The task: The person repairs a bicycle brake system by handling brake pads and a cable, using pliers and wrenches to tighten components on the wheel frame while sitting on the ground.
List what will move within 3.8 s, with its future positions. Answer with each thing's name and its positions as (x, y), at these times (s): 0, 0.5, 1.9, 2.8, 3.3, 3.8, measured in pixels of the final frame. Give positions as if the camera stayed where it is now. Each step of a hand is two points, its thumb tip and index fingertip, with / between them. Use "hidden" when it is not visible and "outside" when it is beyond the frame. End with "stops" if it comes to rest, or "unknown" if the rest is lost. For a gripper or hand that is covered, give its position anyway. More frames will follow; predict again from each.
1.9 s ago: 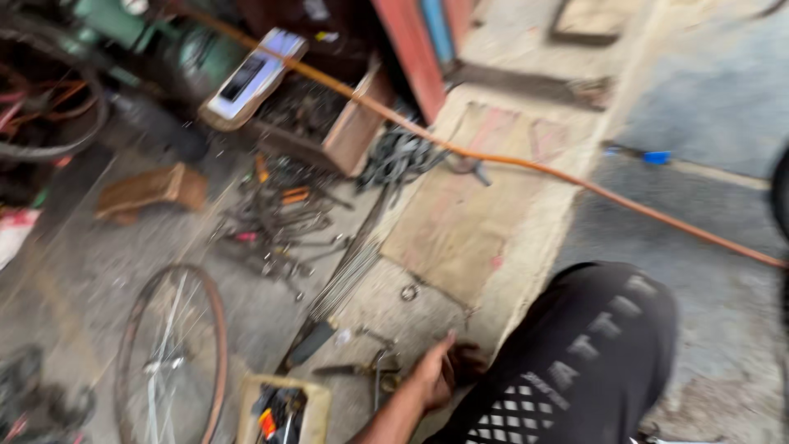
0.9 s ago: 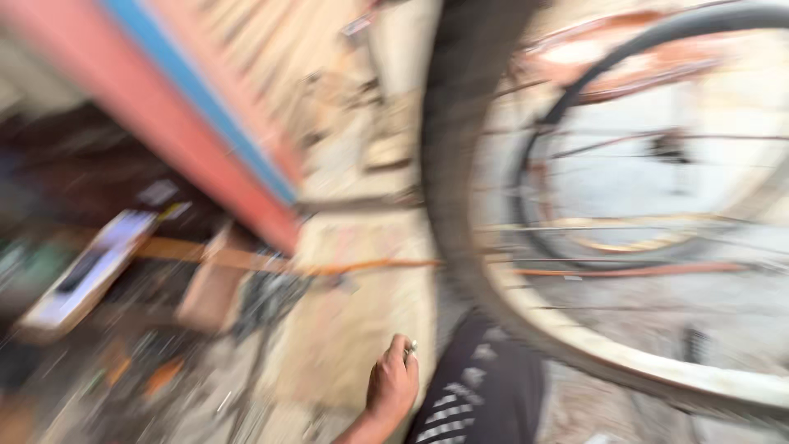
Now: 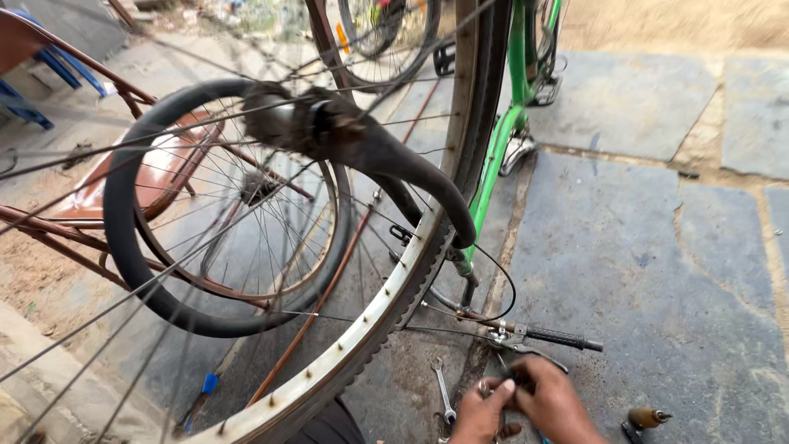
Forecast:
black brake pad: (518, 376) (535, 408) (504, 438) (474, 432) (469, 431) (476, 412)
bicycle front wheel with fork: (290, 123) (290, 123) (345, 130) (343, 143) stops
small metal nut: (485, 388) hidden hidden (497, 443) (498, 437) (499, 430)
left hand: (510, 383)/(509, 387) (544, 423)/(533, 414) (367, 411)/(336, 392) (487, 443)/(482, 432) (483, 438)/(477, 429) (479, 425)/(475, 395)
right hand: (514, 388)/(513, 370) (543, 391)/(534, 400) (499, 419)/(491, 422) (494, 422)/(482, 432) (486, 426)/(477, 428) (490, 420)/(485, 409)

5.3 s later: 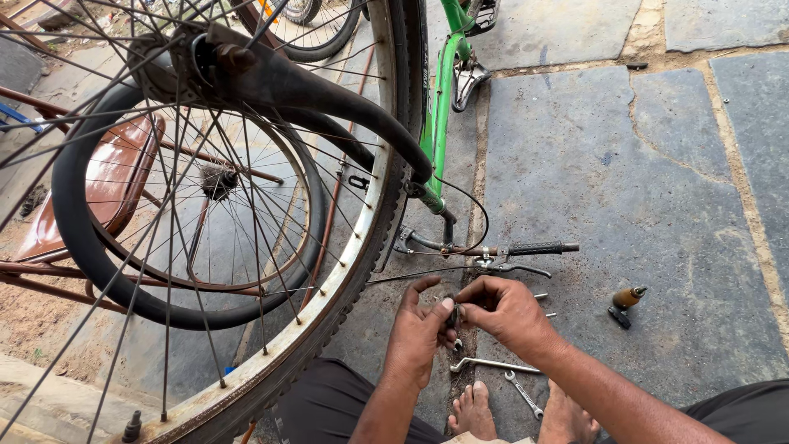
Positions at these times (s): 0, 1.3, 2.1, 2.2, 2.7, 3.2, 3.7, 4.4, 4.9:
black brake pad: (452, 317) (405, 235) (408, 192) (407, 191) (403, 182) (399, 176) (399, 179) stops
bicycle front wheel with fork: (179, 68) (179, 68) (179, 68) (179, 68) (192, 76) (195, 71) (212, 75) stops
small metal nut: (457, 306) (475, 284) (424, 196) (418, 194) (412, 189) hidden hidden hidden (417, 183)
left hand: (449, 303)/(443, 289) (410, 243)/(403, 234) (401, 193)/(396, 189) (398, 193)/(394, 192) (401, 193)/(399, 188) (399, 193)/(395, 188) (399, 194)/(393, 188) (399, 193)/(395, 186) (404, 197)/(396, 188)
right hand: (461, 311)/(460, 304) (477, 293)/(474, 283) (427, 205)/(427, 198) (422, 198)/(422, 190) (412, 189)/(415, 181) (413, 184)/(416, 180) (410, 172)/(416, 182) (414, 176)/(424, 191) (443, 203)/(438, 195)

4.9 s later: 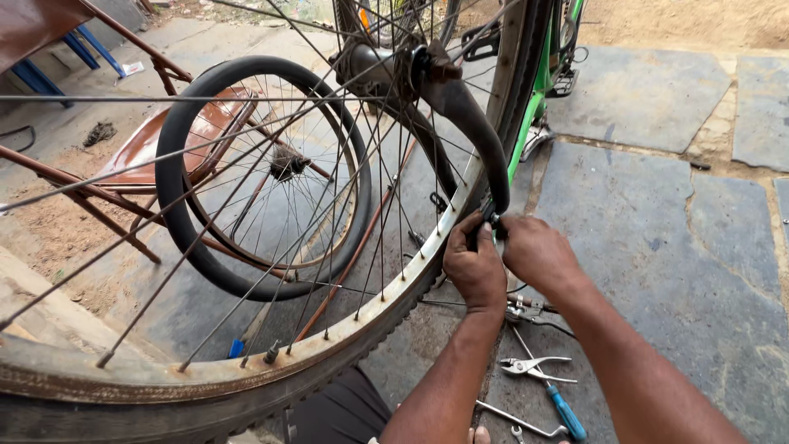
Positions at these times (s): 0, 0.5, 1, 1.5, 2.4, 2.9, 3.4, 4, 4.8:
bicycle front wheel with fork: (385, 74) (385, 74) (385, 74) (383, 80) (364, 78) (339, 70) (322, 73) (329, 70) (341, 64)
left hand: (485, 228)/(479, 218) (484, 229)/(481, 219) (484, 231)/(481, 220) (474, 265)/(468, 249) (477, 219)/(466, 199) (459, 217)/(462, 206) (447, 209)/(446, 210) (450, 215)/(451, 208) (456, 210)/(455, 202)
right hand: (514, 245)/(510, 236) (499, 218)/(500, 225) (499, 213)/(498, 220) (484, 227)/(494, 180) (477, 219)/(506, 182) (471, 217)/(482, 203) (468, 222)/(476, 208) (469, 223)/(478, 203) (477, 221)/(485, 219)

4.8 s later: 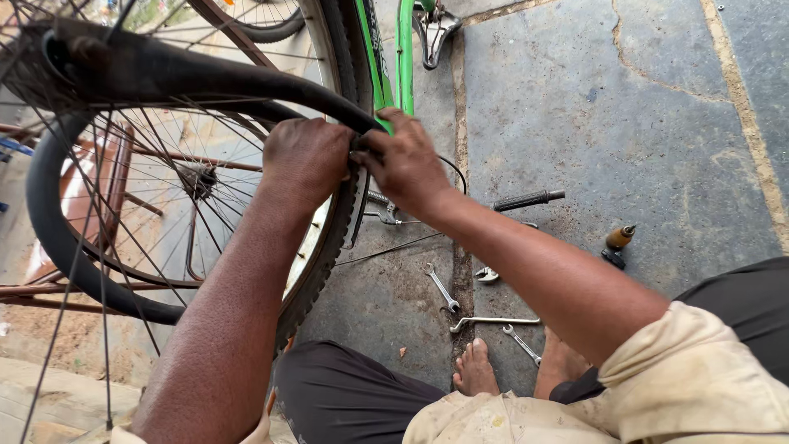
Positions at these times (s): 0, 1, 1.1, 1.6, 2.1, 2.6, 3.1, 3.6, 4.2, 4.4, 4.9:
small steel wrench: (523, 344) (479, 259) (457, 209) (369, 143) (371, 137) (379, 158) (362, 168) (399, 194) (375, 147) stops
bicycle front wheel with fork: (55, 68) (33, 66) (37, 65) (59, 73) (52, 62) (62, 57) (55, 60) (66, 70) (54, 74) stops
left hand: (338, 155)/(333, 146) (331, 153)/(331, 150) (334, 156)/(333, 151) (336, 158)/(336, 157) (339, 156)/(337, 155) (336, 153)/(337, 153) (333, 148)/(337, 142) (341, 168)/(334, 153) (347, 170)/(342, 138) (345, 171)/(342, 134) (341, 158)/(343, 129)
right hand: (362, 156)/(370, 149) (481, 273)/(463, 262) (460, 216)/(447, 212) (380, 120)/(384, 117) (384, 119)/(396, 113) (389, 163)/(394, 183) (376, 187)/(375, 215) (403, 190)/(395, 196) (386, 146)/(390, 152) (384, 141)/(393, 141) (384, 143)/(396, 146)

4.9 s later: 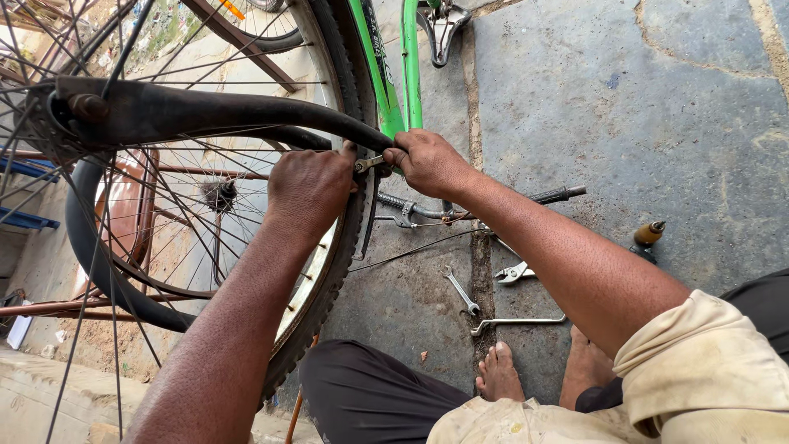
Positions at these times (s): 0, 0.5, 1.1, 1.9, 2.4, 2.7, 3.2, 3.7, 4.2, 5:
black brake pad: hidden hidden hidden (292, 184) (274, 200) (266, 197) stops
small steel wrench: (375, 162) (376, 163) (374, 165) (358, 162) (347, 163) (340, 158) hidden hidden hidden hidden
bicycle front wheel with fork: (59, 117) (61, 114) (69, 97) (202, 48) (246, 9) outside (127, 31) outside outside outside
left hand: (343, 174)/(343, 145) (335, 161)/(349, 132) (339, 160)/(347, 135) (465, 369)/(458, 354) (461, 365)/(454, 353) (343, 332)/(353, 305) (81, 417)/(132, 324) (388, 348)/(305, 221) (592, 367)/(527, 249) (348, 149)/(320, 121)
right hand: (385, 155)/(398, 158) (387, 160)/(401, 171) (387, 166)/(392, 186) (381, 160)/(379, 142) (370, 157)/(382, 138) (367, 147)/(382, 122) (288, 78)/(265, 44) (350, 15)/outside (366, 12)/outside (421, 109)/(395, 100)

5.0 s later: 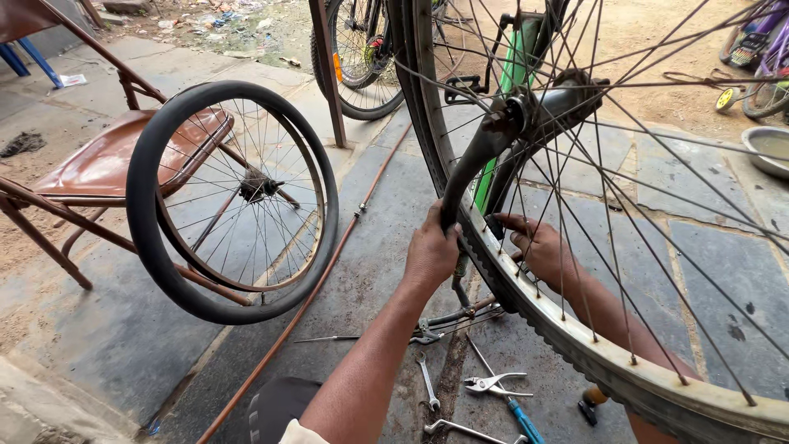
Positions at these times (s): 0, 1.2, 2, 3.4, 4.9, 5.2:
black brake pad: (588, 412) (588, 412) (562, 396) (439, 379) (443, 370) (443, 369)
bicycle front wheel with fork: (549, 105) (528, 247) stops
left hand: (457, 227)/(446, 198) (398, 363)/(396, 356) (420, 369)/(418, 357) (449, 388)/(447, 383) (451, 378)/(448, 366) (451, 379)/(451, 373)
right hand: (511, 234)/(495, 218) (523, 399)/(519, 394) (569, 413)/(573, 390) (461, 384)/(451, 381) (461, 381)/(460, 376) (459, 382)/(459, 377)

